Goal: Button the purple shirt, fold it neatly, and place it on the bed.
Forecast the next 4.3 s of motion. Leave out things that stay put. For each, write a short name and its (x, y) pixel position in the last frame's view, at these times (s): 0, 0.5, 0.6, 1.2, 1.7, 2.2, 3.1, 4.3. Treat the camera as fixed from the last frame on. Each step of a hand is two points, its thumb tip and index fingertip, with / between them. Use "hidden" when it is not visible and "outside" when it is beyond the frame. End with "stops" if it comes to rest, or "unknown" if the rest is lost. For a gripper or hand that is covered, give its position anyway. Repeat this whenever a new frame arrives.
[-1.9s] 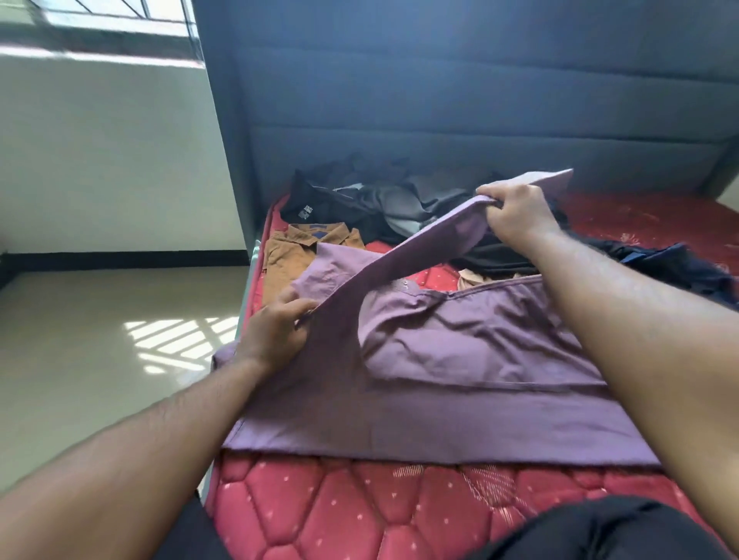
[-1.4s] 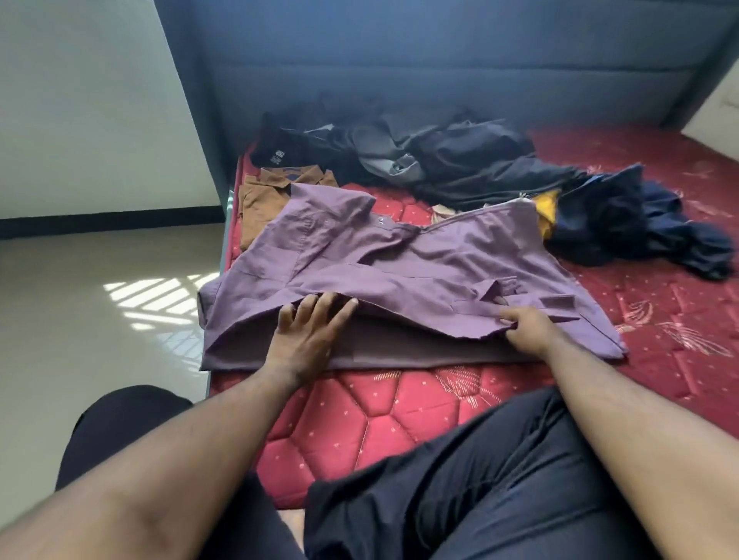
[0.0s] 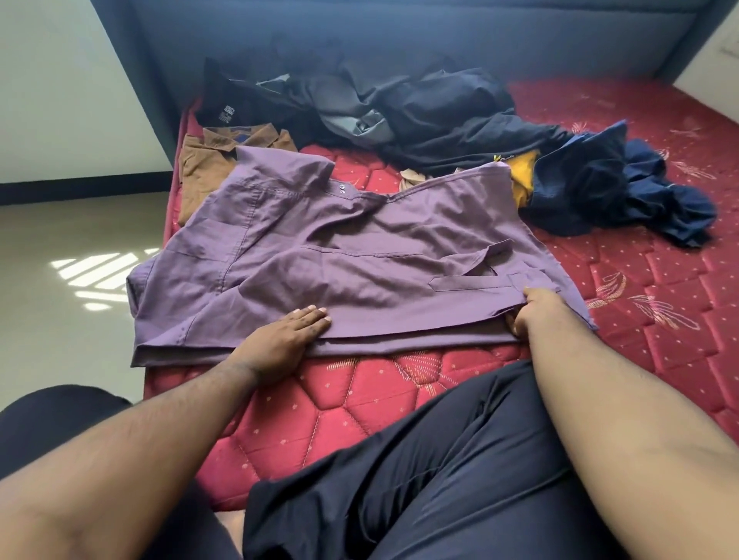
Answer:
purple shirt: (350, 271) (348, 273) (348, 272) (345, 270) (343, 269) (343, 265) (343, 256) (350, 274)

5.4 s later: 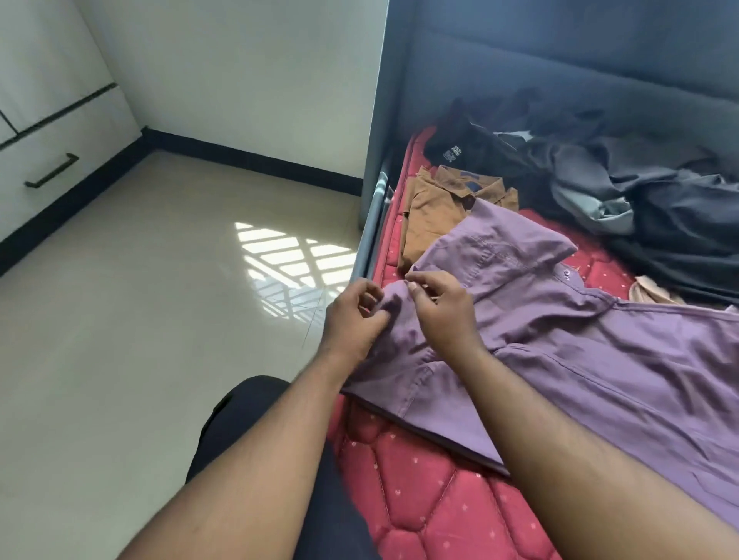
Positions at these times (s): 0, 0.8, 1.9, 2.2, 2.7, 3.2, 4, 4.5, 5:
purple shirt: (560, 364) (589, 374) (571, 376) (561, 376) (588, 379) (559, 375) (587, 396) (585, 452) (569, 429)
left hand: (386, 313)/(381, 306) (434, 341)/(424, 348) (365, 306)/(361, 323) (352, 293)/(348, 305) (465, 379)/(493, 349) (486, 463)/(501, 432) (446, 437)/(486, 405) (470, 517)/(482, 474) (653, 444)/(627, 388)
right hand: (414, 286)/(406, 279) (443, 299)/(436, 304) (423, 284)/(411, 283) (428, 317)/(422, 315) (492, 413)/(512, 358) (629, 493)/(622, 419) (734, 536)/(680, 463) outside/(726, 502) outside

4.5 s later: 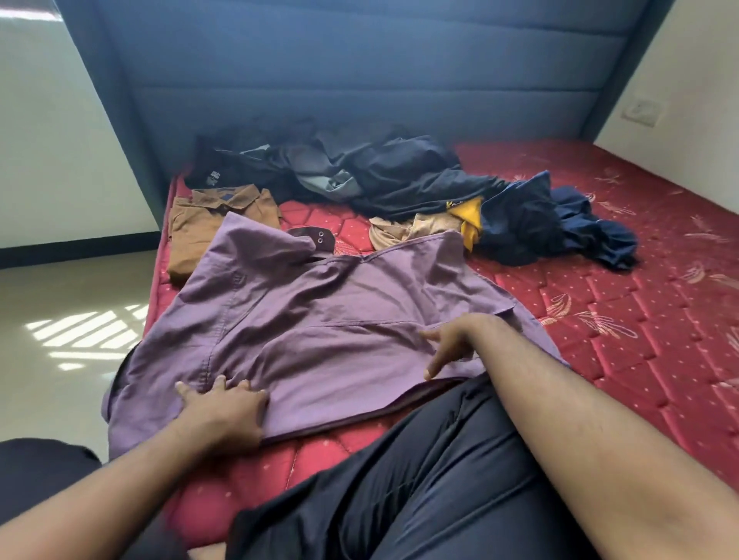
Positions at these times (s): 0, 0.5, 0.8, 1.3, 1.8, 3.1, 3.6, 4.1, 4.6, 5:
purple shirt: (323, 341) (340, 338) (343, 333) (335, 327) (337, 316) (321, 364) (344, 348) (367, 336) (382, 331) (405, 319)
left hand: (251, 427)/(269, 397) (381, 317)/(369, 292) (378, 310)/(362, 281) (351, 261)/(357, 245) (307, 258)/(297, 255) (347, 336)/(318, 341) (398, 287)/(389, 276) (407, 289)/(412, 279) (495, 301)/(512, 281) (484, 231)/(483, 229)
right hand: (425, 372)/(423, 328) (477, 305)/(485, 280) (498, 300)/(508, 296) (448, 252)/(430, 235) (485, 229)/(470, 231) (507, 300)/(496, 292) (508, 278)/(478, 268) (502, 269)/(500, 265) (506, 284)/(495, 273) (507, 266)/(498, 271)

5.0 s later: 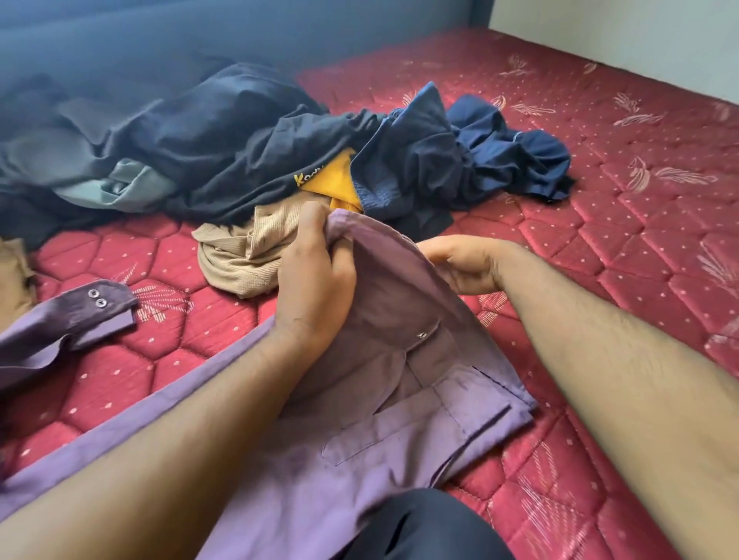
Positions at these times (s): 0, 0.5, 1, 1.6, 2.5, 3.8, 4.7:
purple shirt: (242, 445) (230, 455) (228, 449) (190, 457) (145, 512) outside outside
left hand: (340, 230)/(336, 230) (369, 261)/(365, 198) (423, 345)/(412, 289) (318, 382)/(291, 334) (271, 415)/(290, 367) outside outside
right hand: (404, 262)/(392, 276) (407, 319)/(414, 297) (401, 267)/(386, 267) (321, 332)/(314, 312) (398, 278)/(416, 294) outside outside

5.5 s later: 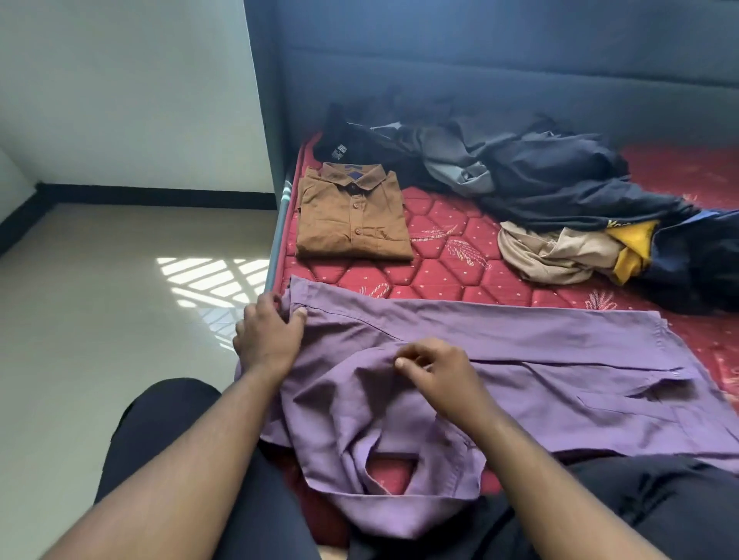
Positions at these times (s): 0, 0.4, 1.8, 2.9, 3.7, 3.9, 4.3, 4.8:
purple shirt: (473, 381) (465, 376) (480, 394) (454, 388) (459, 371) (459, 372) (457, 372) (450, 380)
left hand: (301, 310)/(280, 305) (327, 265)/(294, 290) (369, 384)/(362, 372) (344, 366)/(347, 368) (471, 440)/(507, 414) (473, 466)/(514, 423) (524, 424)/(504, 422) (504, 366)/(510, 382)
right hand: (400, 365)/(396, 365) (413, 317)/(397, 308) (432, 455)/(435, 457) (486, 355)/(494, 349) (528, 380)/(540, 373) (538, 358)/(550, 355) (537, 342)/(550, 339) (532, 365)/(546, 352)

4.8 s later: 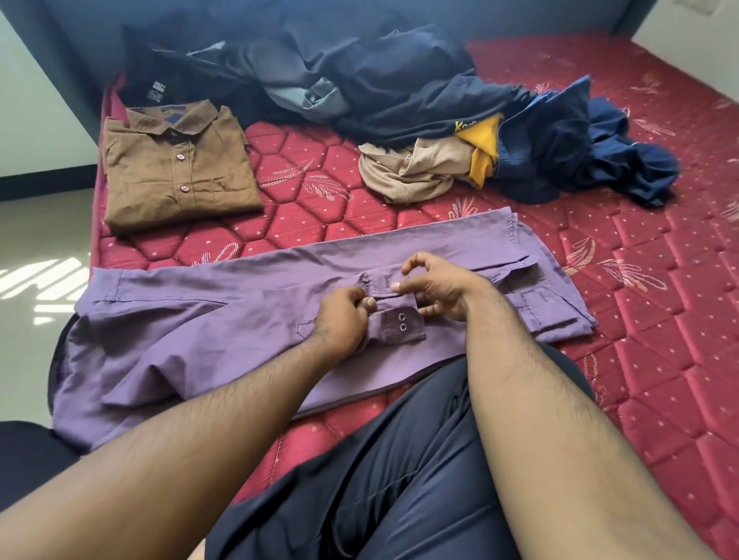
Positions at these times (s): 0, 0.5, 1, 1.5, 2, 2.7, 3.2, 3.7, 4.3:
purple shirt: (312, 329) (307, 332) (332, 322) (348, 315) (334, 319) (332, 325) (318, 334) (310, 336) (307, 334)
left hand: (366, 300)/(371, 314) (367, 274)/(362, 259) (427, 282)/(406, 242) (457, 269)/(428, 231) (432, 280)/(414, 248) (176, 278)/(161, 264) (150, 283)/(147, 279) (353, 272)/(362, 248) (396, 288)/(381, 249)
right hand: (390, 291)/(401, 274) (407, 297)/(393, 280) (481, 249)/(459, 242) (505, 230)/(491, 224) (457, 240)/(468, 221) (303, 256)/(288, 247) (313, 251)/(333, 242) (453, 238)/(458, 225) (480, 236)/(495, 235)

